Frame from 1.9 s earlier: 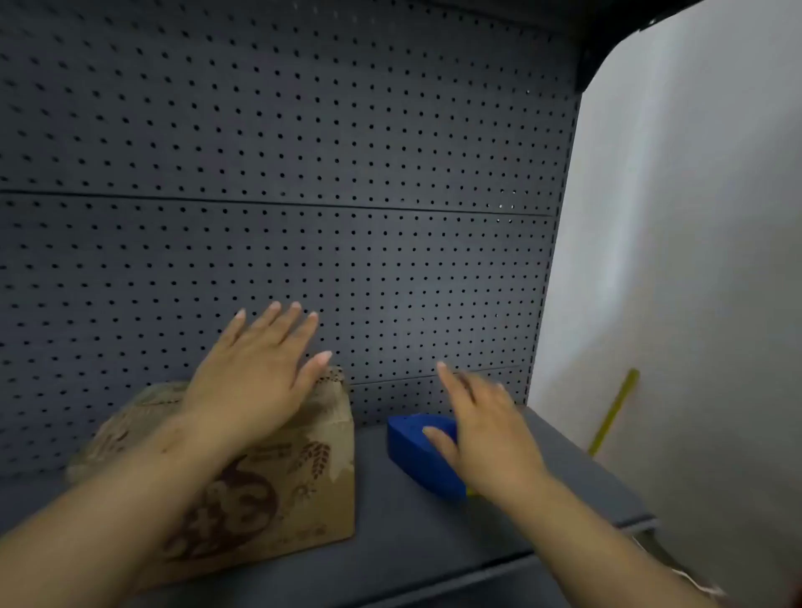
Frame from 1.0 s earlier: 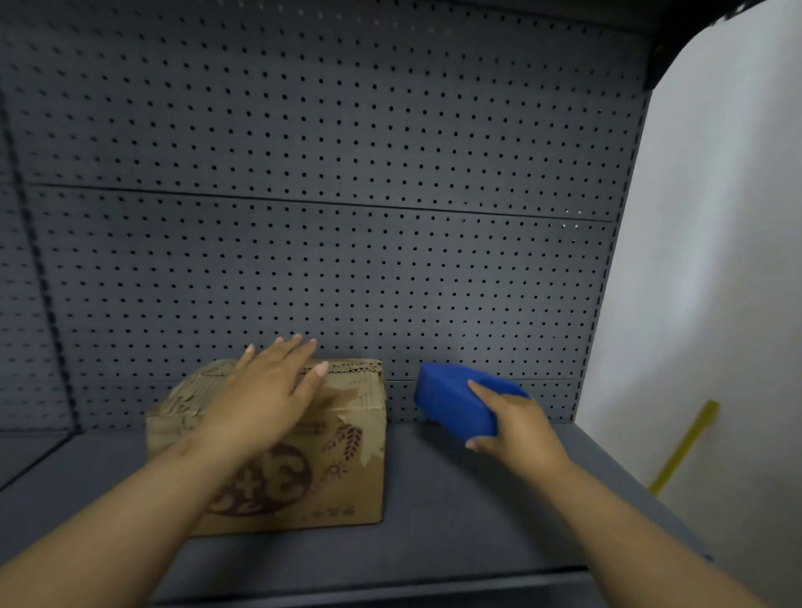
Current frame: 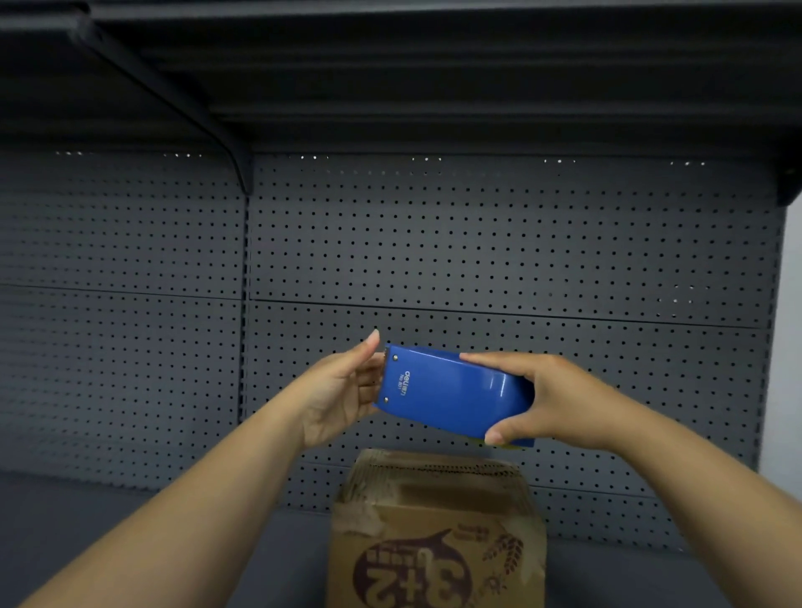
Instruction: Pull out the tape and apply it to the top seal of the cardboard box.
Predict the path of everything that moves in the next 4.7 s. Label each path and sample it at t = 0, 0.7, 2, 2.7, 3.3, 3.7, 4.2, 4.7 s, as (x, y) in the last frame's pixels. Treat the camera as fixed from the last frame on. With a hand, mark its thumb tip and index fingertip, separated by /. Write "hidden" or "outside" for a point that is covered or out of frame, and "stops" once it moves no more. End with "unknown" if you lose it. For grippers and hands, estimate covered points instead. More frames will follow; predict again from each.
blue tape dispenser with tape roll: (456, 394) (434, 399) (448, 455) (442, 471) (446, 451) (442, 439) (438, 444) (443, 450)
left hand: (383, 336)/(409, 364) (388, 362)/(403, 376) (336, 424)/(341, 435) (338, 430)/(343, 440) (340, 427)/(344, 431) (344, 447)/(348, 455) (352, 464)/(339, 479) (351, 435)/(344, 444)
right hand: (482, 440)/(453, 353) (445, 444)/(430, 366) (464, 492)/(434, 411) (461, 513)/(434, 436) (480, 483)/(439, 405) (473, 456)/(421, 401) (461, 458)/(414, 405) (456, 462)/(412, 412)

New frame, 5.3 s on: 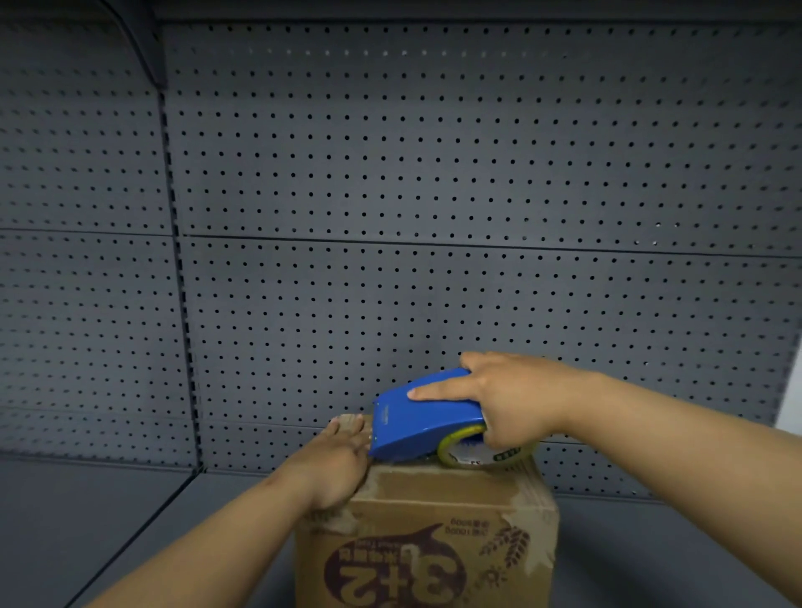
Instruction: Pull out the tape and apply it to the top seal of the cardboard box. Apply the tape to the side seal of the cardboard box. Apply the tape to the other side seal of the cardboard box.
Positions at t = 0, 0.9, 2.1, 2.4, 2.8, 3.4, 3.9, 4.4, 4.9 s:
blue tape dispenser with tape roll: (444, 421) (552, 427) (621, 473) (635, 465) (678, 477) (661, 482) (650, 424) (620, 389) (585, 344)
left hand: (372, 437)/(380, 413) (372, 440)/(375, 414) (532, 457)/(528, 432) (523, 460)/(527, 439) (521, 456)/(528, 437) (523, 460)/(527, 441) (528, 457)/(541, 431) (584, 505)/(545, 503) (457, 331)/(449, 362)
right hand: (457, 427)/(399, 384) (589, 442)/(527, 380) (648, 501)/(603, 426) (667, 498)/(626, 421) (705, 511)/(652, 443) (695, 496)/(596, 452) (647, 442)/(606, 387) (624, 410)/(604, 337) (593, 381)/(586, 292)

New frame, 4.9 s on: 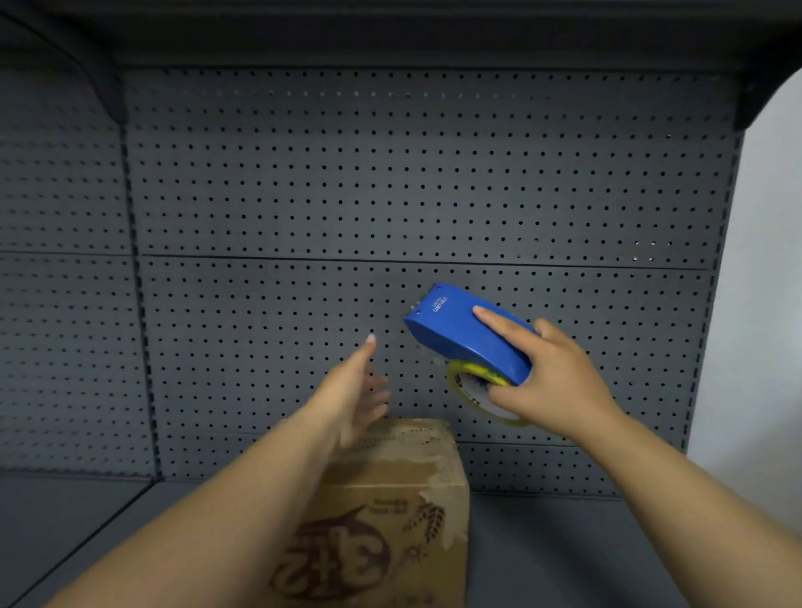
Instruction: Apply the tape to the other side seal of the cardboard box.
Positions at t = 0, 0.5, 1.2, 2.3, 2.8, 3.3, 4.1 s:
blue tape dispenser with tape roll: (472, 345) (321, 313) (225, 362) (148, 472) (153, 490) (158, 501) (152, 558)
left hand: (376, 338)/(379, 367) (310, 305)/(311, 309) (288, 309)/(284, 316) (310, 408)/(288, 423) (282, 399)/(302, 379) (271, 428)/(320, 438) (282, 436)/(303, 434)
right hand: (480, 377)/(471, 300) (330, 349)/(319, 262) (211, 396)/(239, 304) (108, 505)/(201, 404) (124, 511)/(201, 419) (121, 554)/(194, 433) outside/(191, 480)

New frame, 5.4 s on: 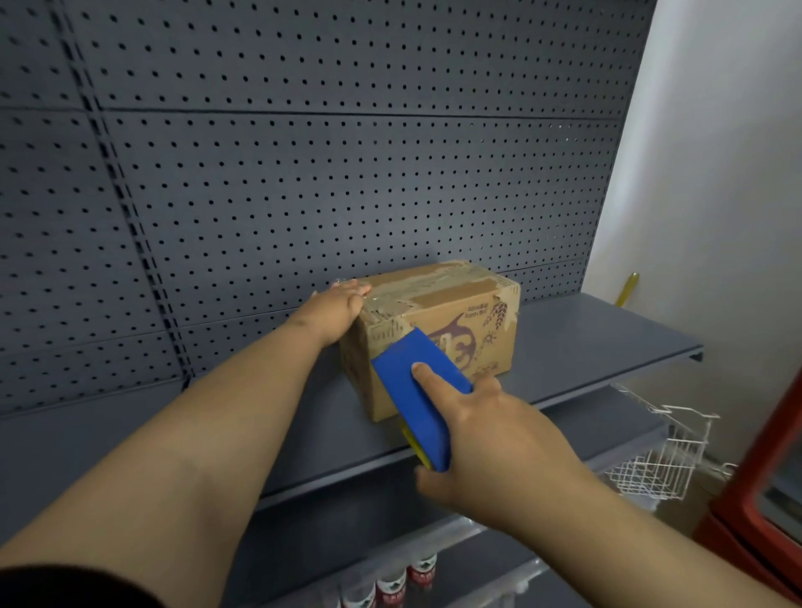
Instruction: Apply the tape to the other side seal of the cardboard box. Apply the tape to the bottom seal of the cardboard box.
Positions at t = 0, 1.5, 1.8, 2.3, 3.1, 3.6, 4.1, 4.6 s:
blue tape dispenser with tape roll: (422, 399) (422, 384) (424, 373) (423, 400) (498, 299) (494, 267) (482, 220) (483, 209)
left hand: (355, 294)/(366, 285) (390, 299)/(392, 287) (392, 301)/(394, 286) (389, 299)/(390, 285) (415, 349)/(409, 291) (403, 310)/(404, 294) (376, 266)/(360, 268) (383, 242)/(363, 264)
right hand: (405, 462)/(405, 347) (404, 410)/(398, 340) (406, 393)/(408, 355) (399, 413)/(401, 386) (489, 300)/(483, 235) (489, 274)/(487, 211) (479, 228)/(476, 171) (478, 225)/(478, 165)

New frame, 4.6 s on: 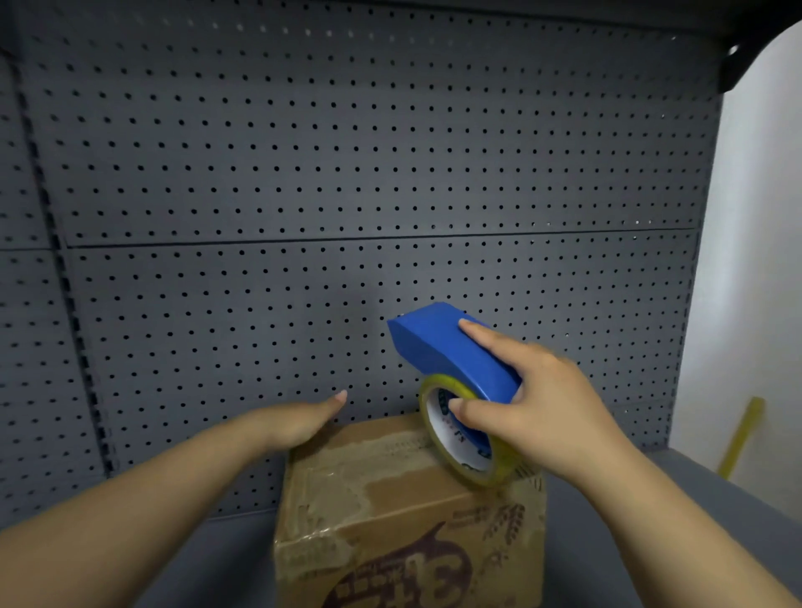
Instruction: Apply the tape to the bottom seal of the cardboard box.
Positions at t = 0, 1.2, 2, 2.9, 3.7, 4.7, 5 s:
blue tape dispenser with tape roll: (459, 376) (698, 376) (749, 395) (668, 365) (681, 400) (588, 455) (585, 468)
left hand: (353, 389)/(341, 406) (590, 273)/(586, 313) (553, 309)/(578, 325) (548, 295)/(571, 297) (511, 258)/(507, 263) (486, 375)/(477, 382) (480, 404)/(467, 415)
right hand: (447, 404)/(455, 311) (703, 450)/(698, 328) (739, 479)/(770, 340) (655, 403)/(682, 318) (639, 462)/(672, 336) (550, 494)/(560, 393) (545, 498)/(553, 407)

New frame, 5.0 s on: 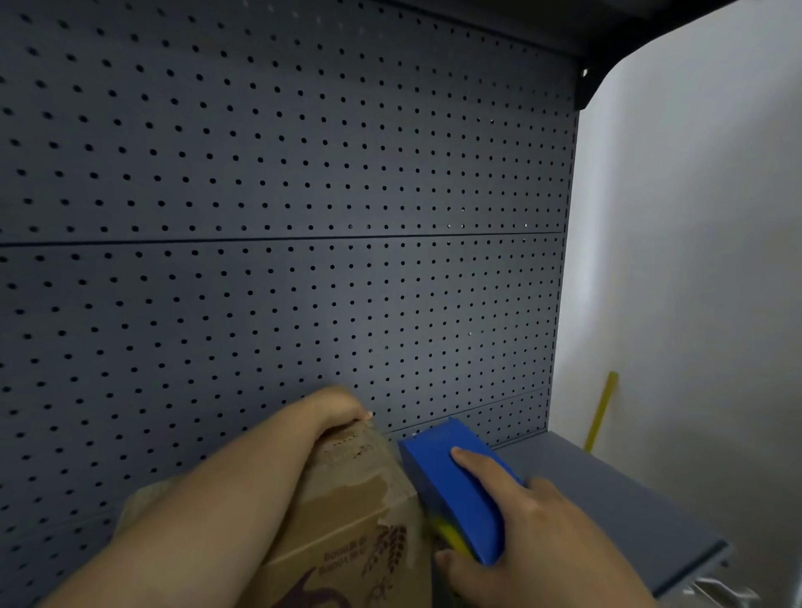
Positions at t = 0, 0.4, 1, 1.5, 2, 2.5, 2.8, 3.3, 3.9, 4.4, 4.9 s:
blue tape dispenser with tape roll: (460, 491) (464, 499) (466, 544) (468, 557) (485, 586) outside outside outside outside (594, 556) (543, 460)
left hand: (373, 417)/(359, 430) (400, 405)/(385, 393) (401, 446)/(397, 460) (394, 467)/(408, 442) (388, 461)/(395, 460) (392, 462)/(393, 452) (395, 463)/(409, 464) (420, 470)/(409, 469) (444, 477)/(413, 485) (431, 474)/(411, 482) (438, 558)/(425, 532)
right hand: (419, 533)/(430, 426) (425, 549)/(438, 432) (424, 590)/(448, 452) (432, 597)/(451, 458) outside/(454, 486) outside/(484, 524) outside/(490, 523) outside/(510, 524) outside/(494, 567) (589, 587)/(547, 478) (533, 476)/(524, 390)

